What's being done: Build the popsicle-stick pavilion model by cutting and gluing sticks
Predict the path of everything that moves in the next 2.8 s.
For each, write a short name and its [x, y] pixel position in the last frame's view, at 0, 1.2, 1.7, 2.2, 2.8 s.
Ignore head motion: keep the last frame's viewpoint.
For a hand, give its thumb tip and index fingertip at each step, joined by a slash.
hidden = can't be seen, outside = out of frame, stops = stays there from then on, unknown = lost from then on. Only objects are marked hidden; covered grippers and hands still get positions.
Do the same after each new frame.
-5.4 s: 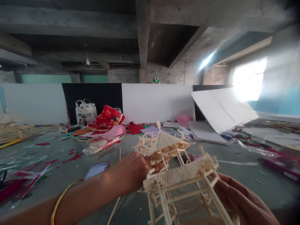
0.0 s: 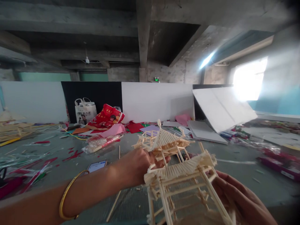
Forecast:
left hand: [155, 166]/[166, 162] [149, 166]/[167, 157] [153, 163]/[172, 154] [148, 167]/[164, 159] [153, 166]/[168, 158]

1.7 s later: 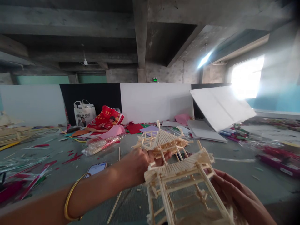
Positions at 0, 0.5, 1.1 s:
left hand: [153, 164]/[171, 154] [148, 168]/[164, 159] [152, 166]/[167, 158]

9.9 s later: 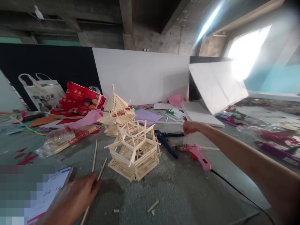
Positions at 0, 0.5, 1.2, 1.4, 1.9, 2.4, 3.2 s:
short wooden stick: hidden [180, 123] [123, 138] [112, 164] [128, 165] [135, 190] [143, 199]
right hand: [182, 134]/[183, 133] [176, 122]/[174, 121] [116, 151]/[120, 152] [113, 174]/[118, 176] [130, 181]/[129, 174] [142, 195]/[140, 192] [143, 198]/[139, 192]

